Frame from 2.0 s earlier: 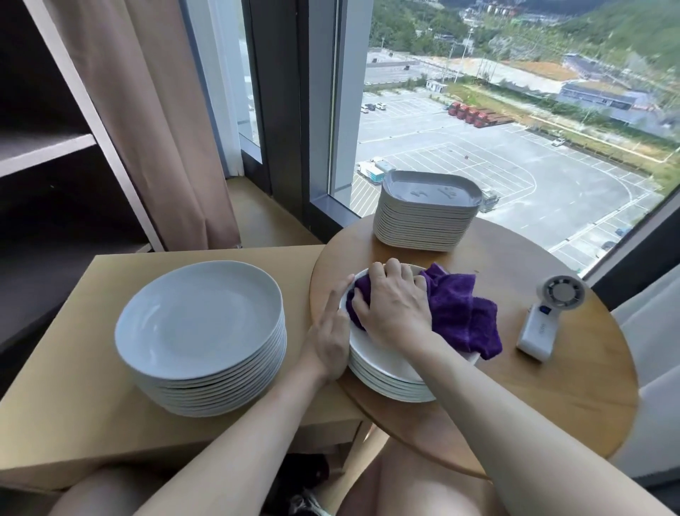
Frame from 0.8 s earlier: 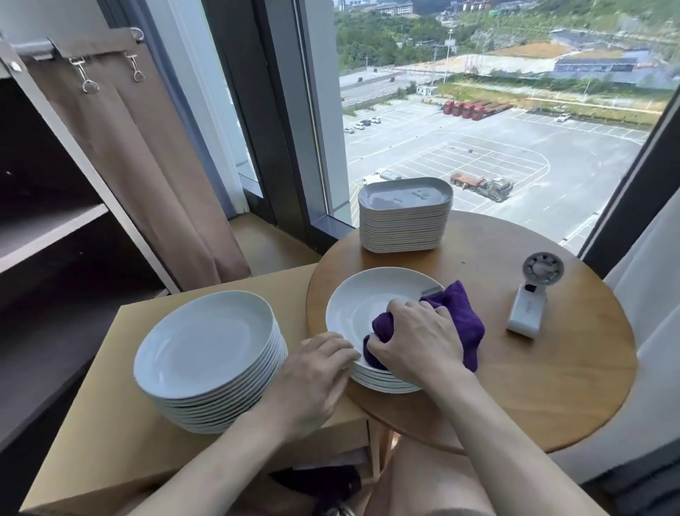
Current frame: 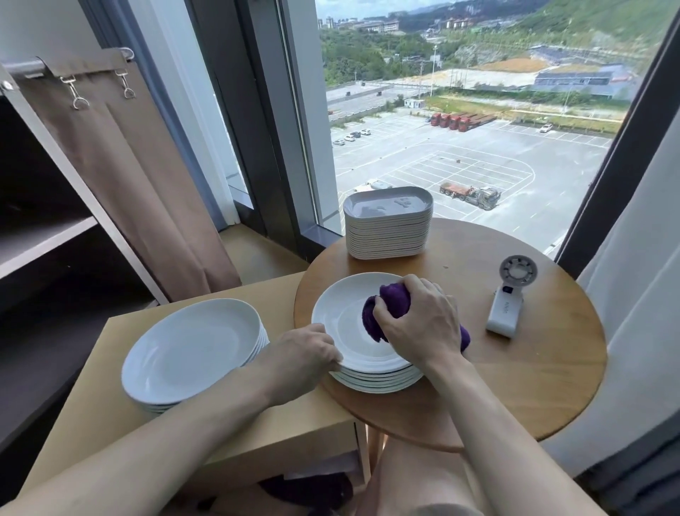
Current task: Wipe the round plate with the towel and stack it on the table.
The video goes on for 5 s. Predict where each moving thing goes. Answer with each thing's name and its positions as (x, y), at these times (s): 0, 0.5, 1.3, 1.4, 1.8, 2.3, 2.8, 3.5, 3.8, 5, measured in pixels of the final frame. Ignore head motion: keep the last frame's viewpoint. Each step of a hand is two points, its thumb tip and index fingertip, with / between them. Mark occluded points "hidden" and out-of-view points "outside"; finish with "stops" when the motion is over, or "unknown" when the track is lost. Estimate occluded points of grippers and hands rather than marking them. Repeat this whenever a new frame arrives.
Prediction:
purple towel: (397, 306) (397, 305) (394, 307) (394, 307) (394, 306) (392, 308) (389, 317) (405, 335) (413, 332) (392, 335)
round white plate: (367, 321) (367, 321) (364, 323) (364, 321) (357, 320) (344, 332) (261, 328) (205, 342) (201, 341) (193, 342)
left hand: (340, 355)/(343, 358) (345, 354)/(345, 362) (337, 354)/(320, 363) (342, 349)/(325, 359) (329, 342)/(321, 348) (295, 357)/(283, 364) (197, 359)/(205, 382) (184, 397)/(183, 395) (181, 403)/(181, 397) (329, 372)/(325, 330)
right hand: (378, 296)/(396, 299) (379, 295)/(396, 298) (377, 299)/(392, 301) (377, 298)/(392, 301) (377, 295)/(391, 297) (373, 298)/(388, 301) (364, 306)/(378, 307) (342, 320)/(360, 317) (342, 323)/(357, 322) (353, 324)/(388, 310)

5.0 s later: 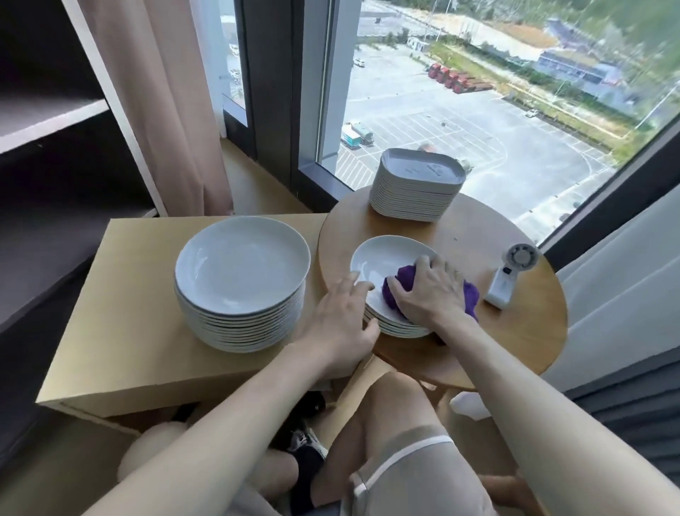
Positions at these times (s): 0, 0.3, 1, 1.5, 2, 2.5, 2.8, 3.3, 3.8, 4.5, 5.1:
purple towel: (420, 291) (425, 295) (442, 276) (438, 287) (442, 299) (435, 270) (432, 273) (421, 298) (441, 276) (423, 282) (437, 303)
left hand: (376, 315)/(372, 278) (379, 291)/(362, 250) (383, 283)/(356, 246) (380, 277)/(356, 247) (371, 293)/(356, 250) (370, 294)/(355, 252) (389, 312)/(357, 252) (395, 317)/(358, 249) stops
right hand: (390, 277)/(416, 270) (406, 300)/(410, 270) (385, 251)/(391, 235) (375, 287)/(365, 273) (417, 273)/(426, 267) (390, 257)/(396, 242) (380, 265)/(375, 246) (398, 301)/(386, 276) (403, 266)/(404, 237) (382, 284)/(352, 269) (434, 291)/(406, 282)

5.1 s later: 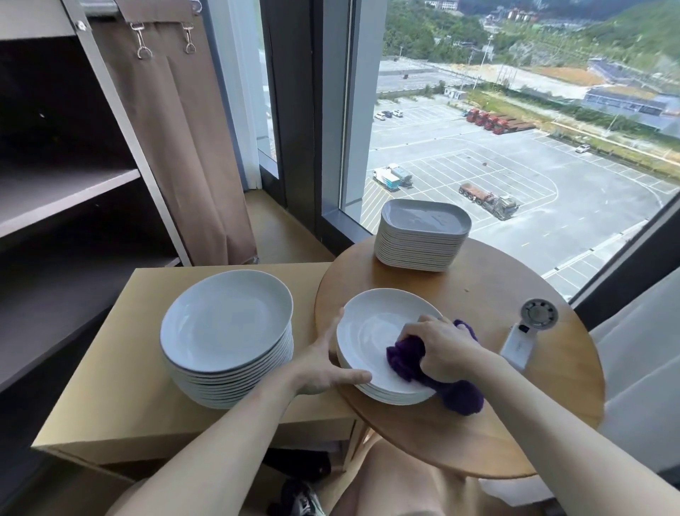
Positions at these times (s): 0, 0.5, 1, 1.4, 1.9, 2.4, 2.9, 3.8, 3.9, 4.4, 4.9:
purple towel: (430, 367) (435, 329) (421, 344) (427, 368) (432, 328) (433, 337) (429, 364) (415, 347) stops
left hand: (375, 381)/(344, 305) (373, 380)/(343, 306) (375, 379)/(346, 305) (375, 377)/(344, 306) (372, 376)/(339, 307) (373, 374)/(338, 308) (373, 373)/(339, 310) (371, 373)/(372, 373) (366, 371)/(372, 372) (355, 372)/(357, 386) (350, 372)/(350, 384)
right hand: (426, 353)/(398, 341) (381, 327)/(382, 300) (367, 363)/(351, 333) (414, 364)/(399, 341) (380, 327)/(390, 293) (377, 331)/(383, 305) (383, 357)/(392, 328) (396, 350)/(405, 321) (397, 349)/(406, 320) (398, 344)/(410, 313) (398, 344)/(408, 312)

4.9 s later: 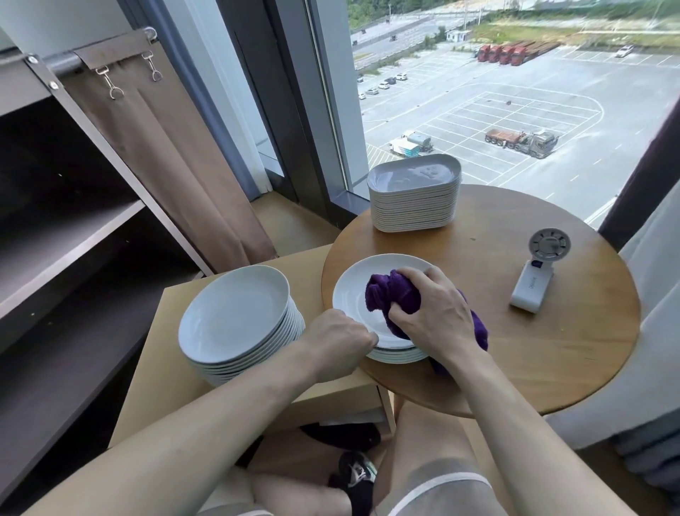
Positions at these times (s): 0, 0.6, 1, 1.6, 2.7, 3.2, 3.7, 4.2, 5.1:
purple towel: (408, 300) (402, 304) (400, 303) (385, 333) (407, 305) (434, 320) (435, 320) (426, 299) (422, 326)
round white plate: (388, 301) (368, 297) (318, 280) (252, 287) (228, 313) stops
left hand: (350, 339)/(351, 350) (313, 330)/(318, 329) (267, 313)/(273, 324) (223, 343)/(220, 347) (285, 320)/(270, 297) (372, 312)/(334, 265) (381, 336)/(336, 284) (383, 335)/(337, 281) (388, 349)/(336, 281)
right hand: (391, 304)/(398, 271) (380, 307)/(388, 275) (374, 304)/(382, 268) (343, 334)/(339, 295) (388, 297)/(396, 260) (418, 301)/(422, 267) (410, 290)/(406, 277) (367, 289)/(363, 270) (396, 313)/(393, 297)

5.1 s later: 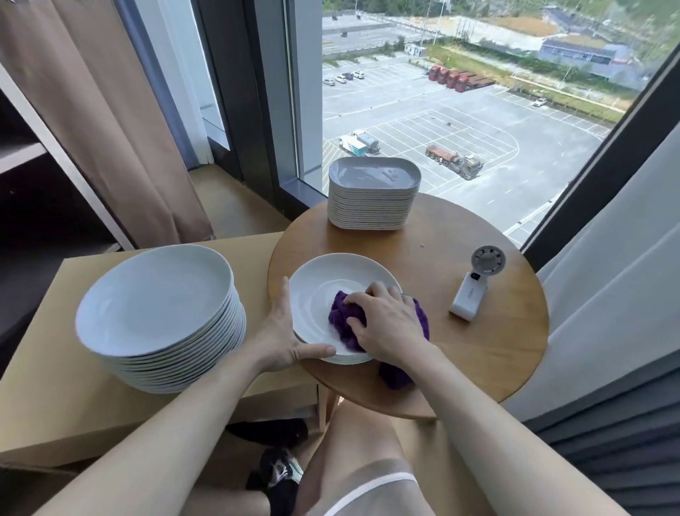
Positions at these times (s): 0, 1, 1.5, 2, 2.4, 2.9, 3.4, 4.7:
purple towel: (372, 328) (381, 296) (375, 319) (388, 314) (388, 293) (370, 303) (386, 309) (379, 313)
left hand: (339, 351)/(287, 274) (338, 351)/(307, 278) (331, 356)/(290, 277) (338, 351)/(292, 274) (336, 349)/(286, 272) (339, 353)/(289, 274) (337, 350)/(292, 275) (325, 352)/(293, 274)
right hand: (349, 313)/(345, 297) (325, 278)/(328, 265) (310, 315)/(306, 313) (360, 285)/(363, 291) (336, 271)/(345, 271) (304, 291)/(306, 300) (354, 309)/(356, 310) (327, 312)/(330, 317)

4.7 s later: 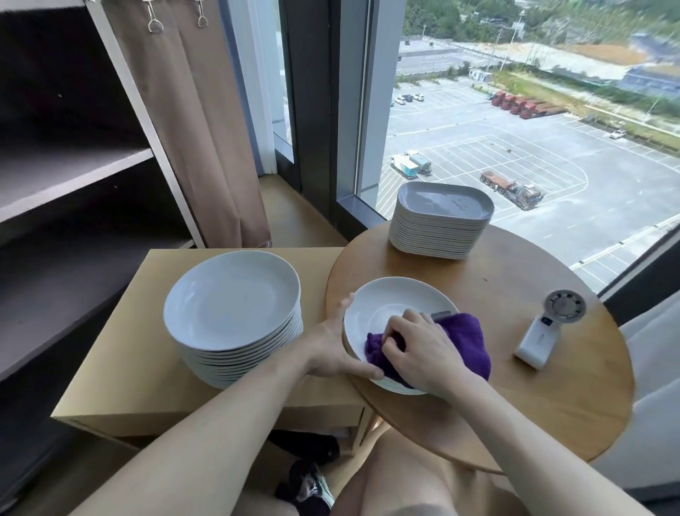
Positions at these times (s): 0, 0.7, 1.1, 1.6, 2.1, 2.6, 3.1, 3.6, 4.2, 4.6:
purple towel: (441, 346) (446, 325) (438, 329) (441, 350) (440, 353) (442, 343) (452, 353) (450, 351) (438, 344) (429, 334)
round white plate: (401, 329) (401, 329) (401, 329) (401, 329) (401, 329) (401, 329) (405, 328) (404, 324) (383, 321) (330, 307)
left hand: (383, 377)/(355, 292) (381, 373)/(352, 290) (382, 376)/(353, 291) (383, 375)/(354, 291) (386, 378)/(357, 299) (383, 370)/(358, 302) (373, 341)/(354, 313) (361, 336)/(350, 300) (340, 322)/(344, 307) (272, 312)/(287, 288)
right hand: (387, 335)/(388, 341) (408, 288)/(410, 293) (358, 312)/(373, 301) (375, 352)/(386, 324) (381, 343)/(394, 320) (408, 331)/(422, 312) (396, 347)/(413, 319) (397, 338)/(409, 314) (386, 332)/(399, 307) (385, 324)/(398, 294)

